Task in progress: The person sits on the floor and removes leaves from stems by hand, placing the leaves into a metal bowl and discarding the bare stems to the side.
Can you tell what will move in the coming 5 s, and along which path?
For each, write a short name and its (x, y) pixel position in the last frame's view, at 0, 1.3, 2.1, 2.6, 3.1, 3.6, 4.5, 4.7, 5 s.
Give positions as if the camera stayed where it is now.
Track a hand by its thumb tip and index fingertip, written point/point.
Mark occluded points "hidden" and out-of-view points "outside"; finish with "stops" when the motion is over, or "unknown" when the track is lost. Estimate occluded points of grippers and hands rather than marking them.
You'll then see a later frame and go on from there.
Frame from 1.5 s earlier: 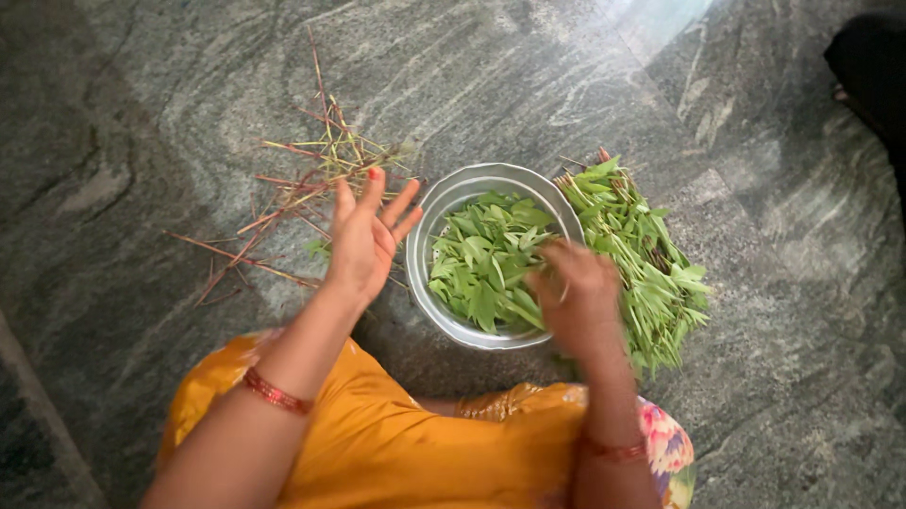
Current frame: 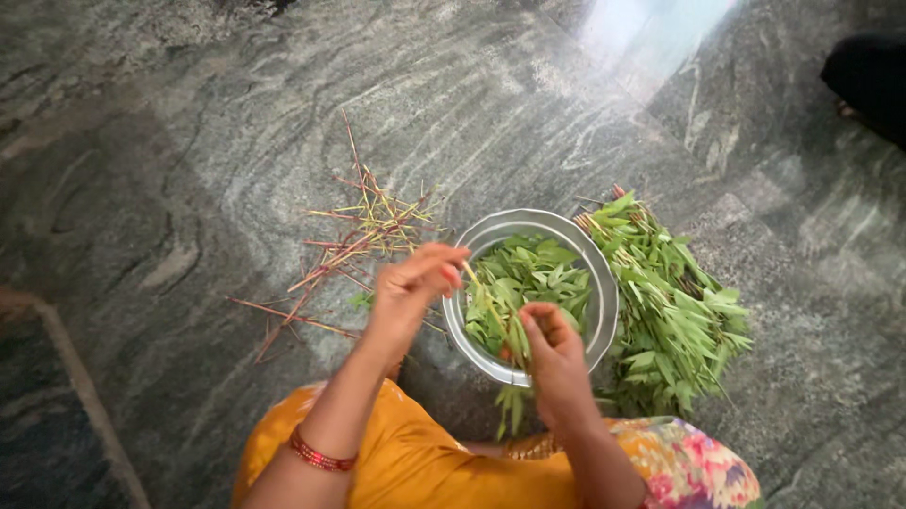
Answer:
long yellow-green leafy stem: (503, 328) (451, 342) (449, 347) (444, 369) (447, 338) (430, 337) (459, 309) (472, 303) (428, 324)
left hand: (452, 270)/(464, 252) (496, 317)/(502, 314) (494, 305)/(499, 305) (480, 317)/(495, 308) (478, 302)/(488, 302) (474, 289)/(482, 287) (472, 305)/(478, 293) (479, 305)/(480, 298) (440, 281)/(446, 278)
right hand: (524, 315)/(519, 313) (510, 318)/(509, 286) (502, 318)/(503, 300) (512, 315)/(526, 267) (486, 319)/(484, 307) (554, 289)/(548, 297) (477, 319)/(472, 315) (489, 309)/(483, 305) (571, 285)/(562, 280)

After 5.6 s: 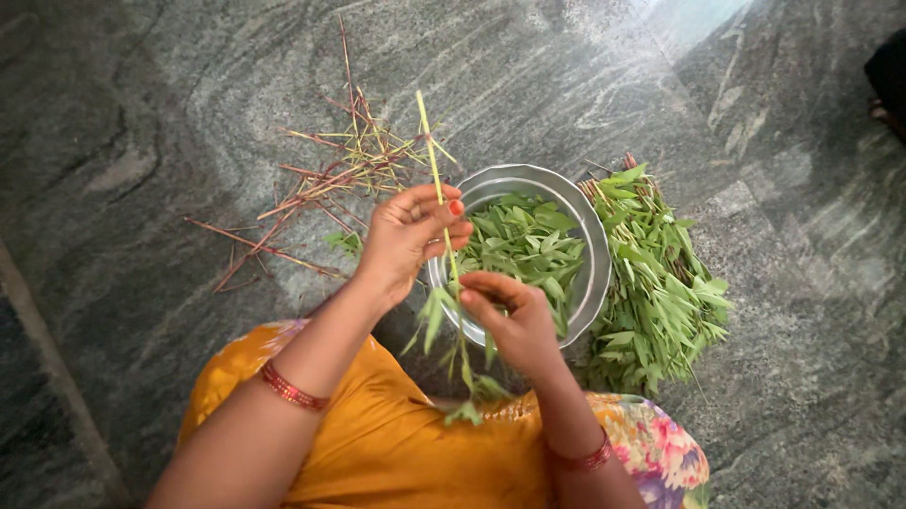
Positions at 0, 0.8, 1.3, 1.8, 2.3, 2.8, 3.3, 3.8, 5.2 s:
long yellow-green leafy stem: (447, 243) (386, 204) (435, 219) (474, 233) (452, 213) (471, 234) (494, 267) (475, 211) (404, 170)
left hand: (447, 206)/(454, 192) (376, 173)/(387, 145) (427, 201)/(433, 188) (478, 234)/(476, 224) (437, 198)/(450, 181) (463, 221)/(475, 204) (509, 286)/(513, 257) (479, 237)/(481, 232) (431, 196)/(418, 212)
right hand: (472, 294)/(465, 281) (454, 300)/(452, 300) (544, 254)/(538, 245) (510, 270)/(503, 267) (619, 257)/(618, 248) (486, 286)/(492, 268) (504, 282)/(502, 274) (510, 264)/(509, 273) (485, 293)/(491, 285)

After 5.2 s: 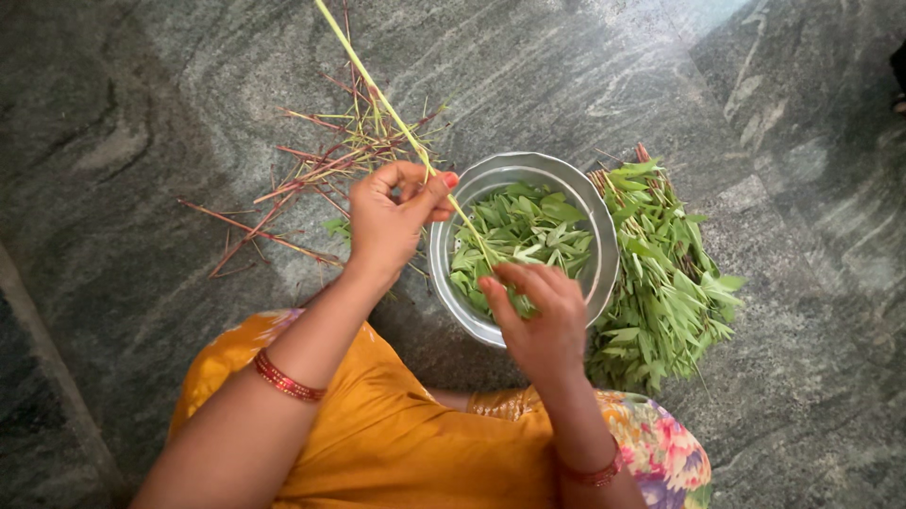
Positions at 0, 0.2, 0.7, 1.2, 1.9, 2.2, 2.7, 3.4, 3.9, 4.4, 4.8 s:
long yellow-green leafy stem: (418, 148) (409, 148) (396, 134) (455, 141) (404, 140) (372, 121) (410, 140) (425, 140) (394, 138) (385, 136) (392, 156)
left hand: (443, 177)/(430, 193) (442, 178)/(435, 187) (421, 160)/(419, 163) (489, 231)/(493, 221) (476, 225)/(478, 217) (453, 199)/(458, 189) (480, 225)/(485, 216) (509, 248)/(510, 242) (475, 214)/(472, 207) (489, 231)/(486, 222) (471, 222)/(471, 217)
right hand: (495, 280)/(501, 272) (502, 276)/(506, 276) (597, 257)/(612, 253) (507, 267)/(508, 262) (519, 261)/(525, 262) (650, 289)/(687, 291) (531, 268)/(535, 249) (533, 263)/(536, 259) (576, 239)/(576, 236) (532, 246)/(529, 245) (610, 249)/(609, 245)

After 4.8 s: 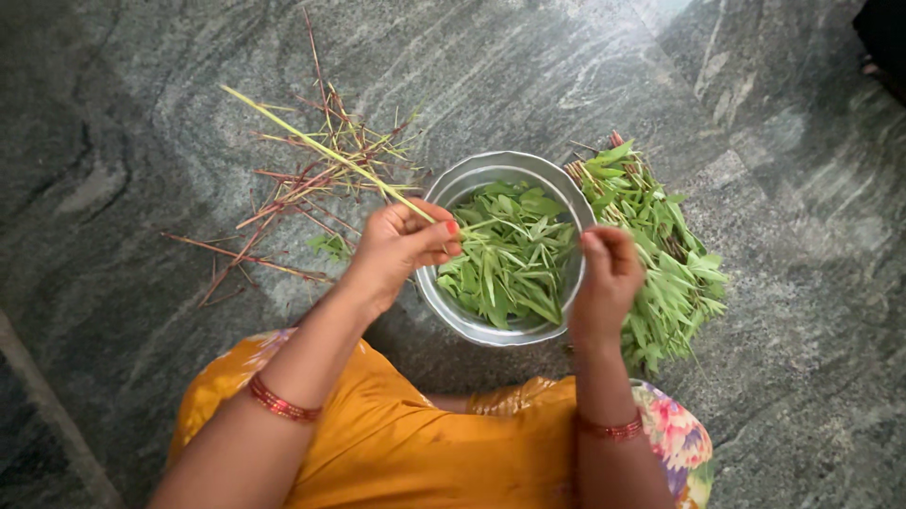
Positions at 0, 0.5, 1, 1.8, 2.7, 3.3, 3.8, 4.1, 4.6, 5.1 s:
long yellow-green leafy stem: (354, 168) (365, 150) (280, 165) stops
reddish-green stem with broad leaves: hidden hidden hidden hidden (671, 256) (700, 227) (545, 211) (484, 217) (485, 242) (510, 220)
left hand: (447, 226)/(447, 220) (468, 242)/(465, 234) (417, 209)/(411, 200) (404, 218)/(409, 203) (489, 299)/(483, 248) (512, 246)/(504, 192) (470, 206)/(470, 175) (459, 196)/(462, 178) (493, 223)/(498, 207) (496, 216)/(502, 211)
right hand: (588, 238)/(587, 235) (504, 262)/(513, 256) (623, 245)/(635, 243) (689, 271)/(694, 256) (678, 249)/(676, 247) (718, 275)/(733, 266) (607, 260)/(608, 247) (548, 279)/(550, 262) (501, 250)/(488, 240) (534, 221)/(525, 219)

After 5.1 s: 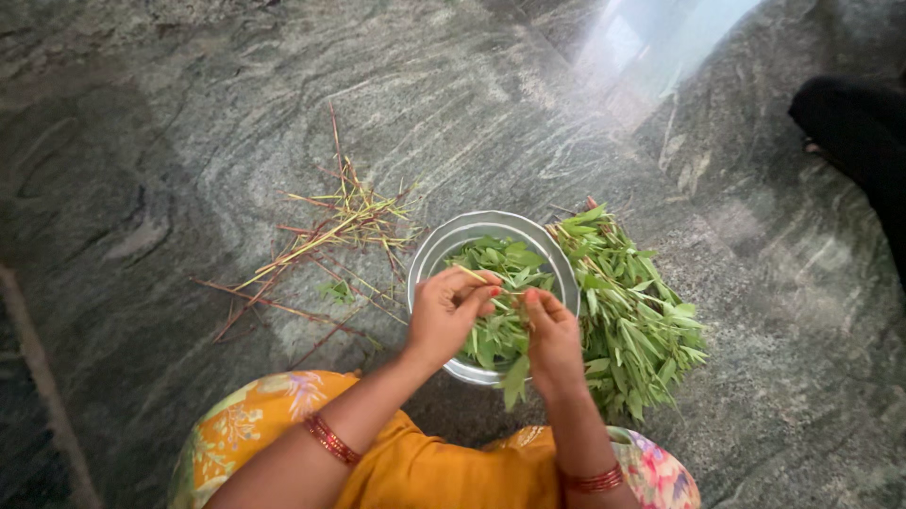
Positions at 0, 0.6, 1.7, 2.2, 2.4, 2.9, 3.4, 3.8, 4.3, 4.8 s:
reddish-green stem with broad leaves: (507, 293) (470, 280) (447, 277) (463, 293) (467, 275) (460, 274) (427, 255) (461, 271) (476, 259) (396, 213)
left hand: (493, 289)/(499, 284) (466, 272)/(473, 265) (435, 257)/(444, 248) (468, 282)/(468, 269) (475, 282)/(468, 271) (462, 271)/(462, 260) (427, 249)/(434, 237) (465, 295)/(471, 288) (468, 302)/(468, 299) (418, 258)/(420, 251)
right hand: (530, 294)/(522, 293) (571, 296)/(564, 304) (580, 327)/(570, 312) (498, 328)/(473, 325) (466, 336)/(445, 338) (476, 353)/(472, 363) (477, 336)/(462, 345) (477, 328)/(463, 334) (478, 329)/(469, 338) (515, 309)/(499, 308)

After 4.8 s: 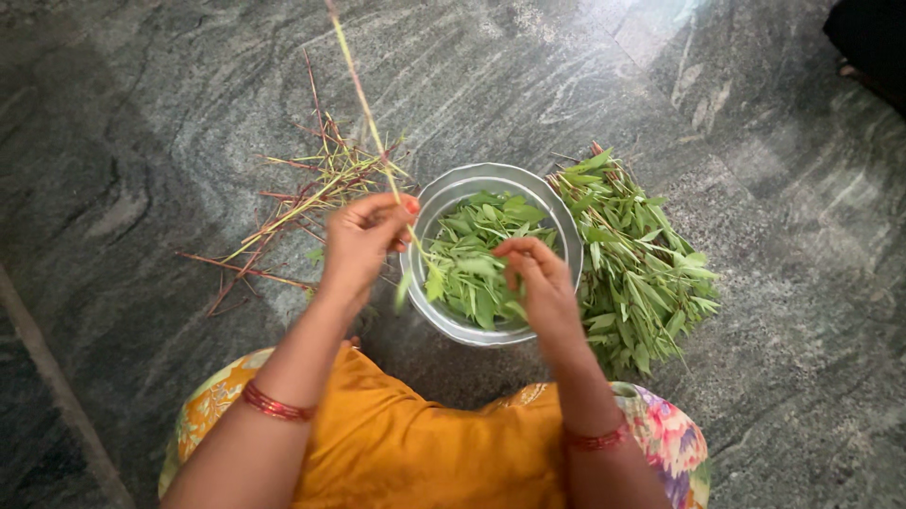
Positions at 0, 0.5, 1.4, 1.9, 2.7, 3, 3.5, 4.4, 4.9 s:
reddish-green stem with broad leaves: (384, 158) (471, 160) (348, 168) (380, 173) (374, 172) (399, 168) (388, 187) (371, 178) (316, 197)
left hand: (410, 208)/(413, 200) (465, 242)/(467, 233) (412, 209)/(416, 201) (444, 225)/(446, 216) (421, 209)/(420, 209) (446, 223)/(443, 215) (470, 252)/(464, 224) (475, 248)/(472, 220) (358, 192)/(341, 191)
right hand: (518, 261)/(500, 261) (459, 300)/(459, 288) (480, 272)/(475, 258) (470, 270)/(479, 286) (494, 259)/(493, 250) (476, 267)/(480, 256) (505, 263)/(501, 255) (516, 254)/(511, 256) (464, 278)/(466, 268)

